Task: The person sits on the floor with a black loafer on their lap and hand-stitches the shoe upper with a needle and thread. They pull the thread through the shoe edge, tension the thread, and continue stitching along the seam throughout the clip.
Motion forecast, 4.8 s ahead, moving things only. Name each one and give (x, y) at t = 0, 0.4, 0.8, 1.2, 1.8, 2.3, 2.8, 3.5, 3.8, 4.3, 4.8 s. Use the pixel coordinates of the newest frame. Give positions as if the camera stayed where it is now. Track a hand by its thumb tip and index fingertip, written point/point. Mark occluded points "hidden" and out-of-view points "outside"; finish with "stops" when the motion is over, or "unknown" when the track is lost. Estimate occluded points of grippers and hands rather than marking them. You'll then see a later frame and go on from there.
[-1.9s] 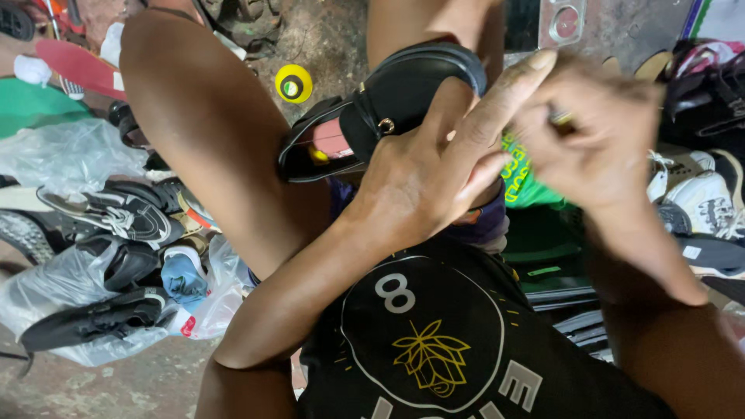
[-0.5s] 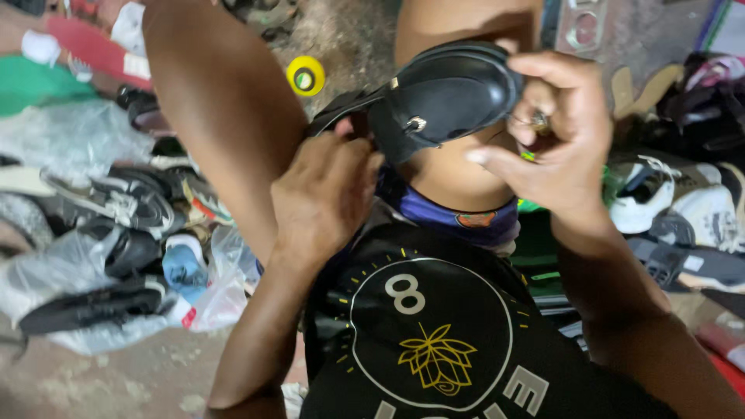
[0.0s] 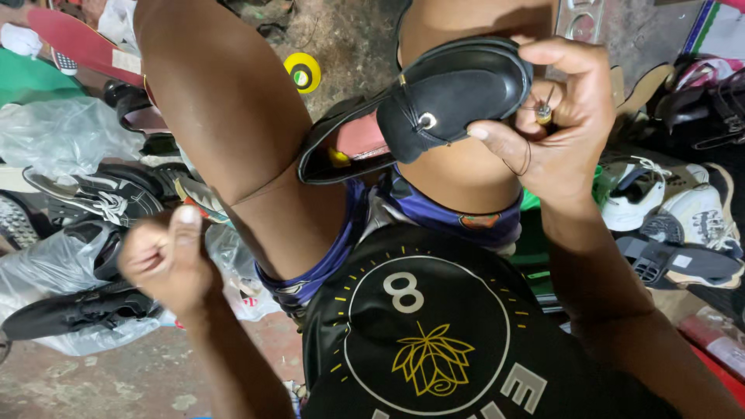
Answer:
black loafer with pink insole: (412, 114) (408, 110) (410, 111) (483, 102) (477, 106) (441, 113) (425, 116) (427, 121) (429, 124) (426, 123) (433, 122)
yellow-handled stitching awl: (544, 114) (539, 108) (541, 113) (611, 106) (602, 117) (558, 126) (549, 119) (544, 125) (543, 127) (580, 157) (563, 149)
black sewing thread: (262, 186) (256, 191) (530, 155) (256, 167) (614, 90) (547, 166) (537, 164) (531, 167) (528, 168) (535, 126) (525, 135)
left hand: (189, 204)/(186, 252) (216, 198)/(204, 191) (320, 170)/(300, 132) (250, 185)/(233, 181) (434, 161)/(439, 125) (405, 178)/(389, 158) (400, 162)/(392, 153) (403, 168)/(404, 160) (374, 161)/(371, 169) (386, 154)/(381, 145) (373, 160)/(357, 184)
right hand: (475, 126)/(539, 60) (471, 128)/(533, 58) (473, 130)/(537, 63) (550, 119)/(623, 61) (544, 127)/(613, 71) (496, 134)/(558, 77) (487, 131)/(547, 71) (477, 137)/(538, 76) (477, 142)/(537, 72) (515, 183)/(558, 85) (515, 148)/(527, 148)

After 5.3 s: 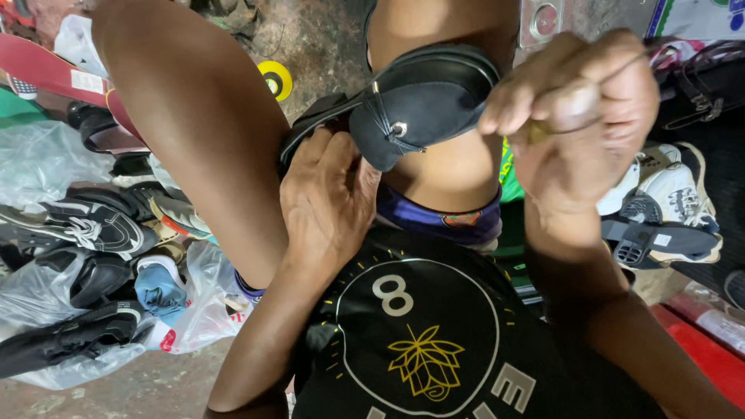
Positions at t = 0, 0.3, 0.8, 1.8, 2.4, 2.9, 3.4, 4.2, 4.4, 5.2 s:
black loafer with pink insole: (391, 114) (382, 116) (384, 107) (384, 107) (381, 110) (379, 93) (367, 94) (378, 118) (366, 128) (364, 123)
yellow-handled stitching awl: (538, 132) (496, 109) (543, 59) (495, 124) (492, 125) (467, 109) (488, 114) (520, 121) (521, 122) (538, 121)
black sewing thread: (570, 126) (475, 130) (521, 80) hidden (479, 133) (462, 122) (469, 120) (479, 118) (480, 119) (341, 169)
left hand: (371, 149)/(354, 156) (368, 158)/(345, 178) (370, 159)/(336, 110) (419, 133)/(341, 21) (442, 141)/(364, 30) (440, 129)/(391, 42) (433, 124)/(381, 39) (276, 190)/(264, 183) (313, 152)/(320, 119) (307, 171)/(313, 174)
right hand: (561, 96)/(558, 97) (454, 81)/(478, 104) (510, 39)/(517, 81) (510, 135)/(497, 107) (519, 144)/(501, 114) (493, 127)/(472, 99) (470, 125)/(461, 108) (472, 113)/(485, 116) (479, 119)/(491, 121) (507, 122)/(510, 108)

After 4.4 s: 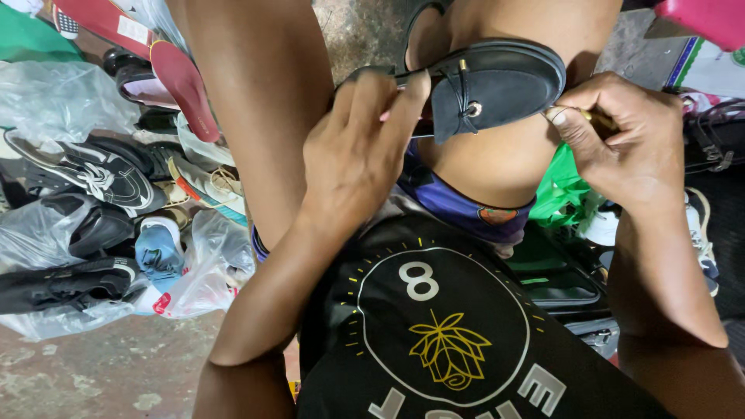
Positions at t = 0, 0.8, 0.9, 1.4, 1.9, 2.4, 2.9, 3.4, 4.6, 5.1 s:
yellow-handled stitching awl: (596, 119) (613, 119) (616, 118) (622, 104) (633, 93) (620, 104) (581, 95) (551, 103) hidden (564, 99)
black sewing thread: (554, 111) (422, 132) (561, 105) (566, 106) (581, 85) (564, 105) (558, 106) (545, 106) hidden hidden
left hand: (393, 113)/(413, 78) (390, 128)/(392, 133) (412, 117)/(409, 115) (441, 112)/(474, 90) (382, 141)/(374, 136) (423, 106)/(429, 101) (448, 121)/(482, 107) (436, 132)/(457, 130) (440, 127)/(461, 124) (441, 123)/(451, 127)
right hand: (552, 111)/(563, 115) (581, 117)/(586, 104) (583, 118)/(589, 103) (592, 110)/(593, 90) (592, 98)/(590, 78) (587, 107)/(590, 86) (587, 101)/(593, 91) (561, 98)/(575, 92) (555, 117)/(590, 97) (547, 106)/(596, 107)

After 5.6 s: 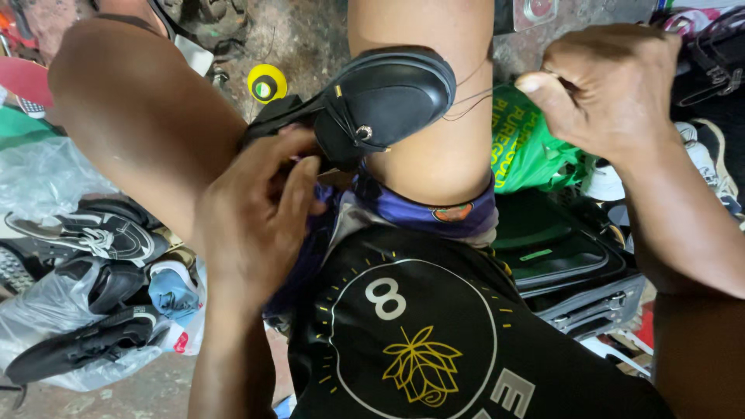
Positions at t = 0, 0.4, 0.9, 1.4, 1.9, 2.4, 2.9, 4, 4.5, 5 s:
black loafer with pink insole: (347, 116) (341, 124) (344, 120) (344, 129) (330, 136) (330, 130) (331, 123) (336, 119) (325, 127) (341, 121)
yellow-handled stitching awl: (489, 116) (506, 128) (483, 113) (569, 130) hidden hidden hidden (474, 107) (474, 107) (471, 115)
black sewing thread: (471, 102) (483, 129) (472, 117) (463, 138) (454, 157) (466, 153) (464, 149) hidden (476, 82) (476, 89)
left hand: (311, 159)/(314, 141) (456, 154)/(460, 114) (448, 132)/(452, 105) (474, 155)/(499, 83) (469, 167)/(465, 86) (470, 182)/(468, 80) (482, 178)/(464, 64) (249, 125)/(233, 121) (276, 138)/(265, 123) (270, 116)/(270, 86)
right hand: (515, 89)/(558, 96) (500, 127)/(550, 128) (463, 151)/(490, 111) (503, 140)/(517, 141) (456, 160)/(457, 140) (644, 6)/(652, 5) unknown

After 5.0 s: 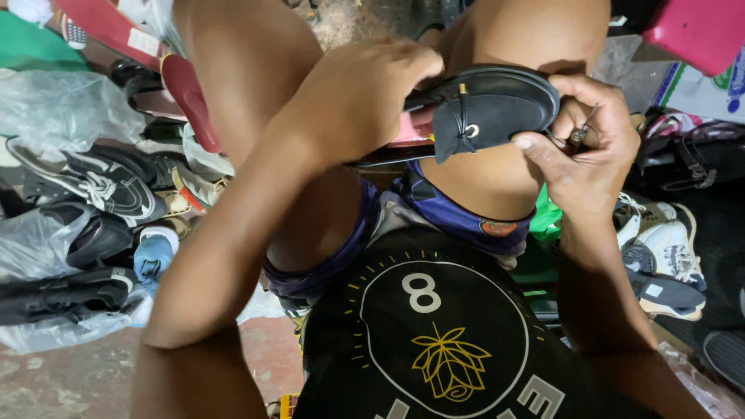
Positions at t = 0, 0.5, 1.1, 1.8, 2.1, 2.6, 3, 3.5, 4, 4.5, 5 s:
black loafer with pink insole: (448, 119) (453, 121) (451, 122) (451, 126) (451, 125) (454, 124) (449, 122) (439, 134) (441, 130) (464, 129) (470, 127)
yellow-handled stitching awl: (577, 137) (582, 141) (583, 141) (580, 143) (578, 143) (580, 142) (574, 141) (563, 162) (563, 157) (606, 177) (666, 158)
black sewing thread: (589, 116) (567, 142) (592, 121) (288, 175) (288, 176) (299, 175) (292, 184) (252, 190) (255, 200) (559, 153) (584, 151)
left hand: (418, 93)/(428, 67) (431, 62)/(403, 66) (413, 117)/(407, 100) (205, 185)/(197, 181) (360, 201)/(371, 168) (264, 199)/(254, 209) (215, 193)/(201, 192) (380, 186)/(374, 178) (407, 177)/(365, 184) (423, 151)/(397, 178) (428, 165)/(431, 147)
right hand: (516, 131)/(556, 97) (519, 138)/(561, 105) (518, 136)/(563, 100) (521, 138)/(567, 95) (522, 140)/(567, 98) (523, 134)/(567, 94) (516, 136)/(560, 97) (508, 150)/(554, 111) (504, 154)/(555, 109) (538, 192)/(608, 119) (633, 151)/(627, 161)

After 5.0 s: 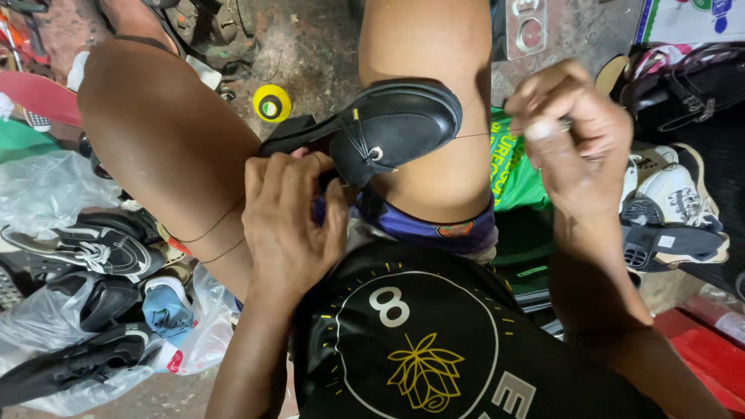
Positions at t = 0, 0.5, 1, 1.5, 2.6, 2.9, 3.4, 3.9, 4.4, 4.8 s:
black loafer with pink insole: (361, 135) (345, 134) (349, 128) (370, 127) (366, 130) (381, 127) (344, 116) (353, 123) (365, 123) (361, 125)
yellow-handled stitching awl: (563, 123) (452, 143) (493, 121) (546, 130) (488, 157) (486, 152) (459, 137) (475, 141) (490, 145) (502, 148)
black sewing thread: (477, 135) (207, 240) (210, 234) (220, 221) (223, 229) (236, 216) (225, 215) (204, 234) (225, 216) (204, 229)
left hand: (331, 183)/(324, 165) (334, 181)/(313, 191) (373, 174)/(317, 114) (422, 151)/(364, 51) (437, 164)/(367, 51) (451, 162)/(398, 63) (436, 153)/(397, 78) (333, 174)/(288, 129) (136, 256)/(108, 249) (258, 196)/(242, 195)
right hand: (525, 125)/(530, 133) (404, 117)/(430, 125) (454, 94)/(465, 112) (577, 91)/(547, 100) (506, 171)/(490, 144) (511, 165)/(489, 142) (487, 143)/(469, 135) (467, 137)/(469, 138) (475, 138)/(484, 139) (489, 154)/(484, 141)

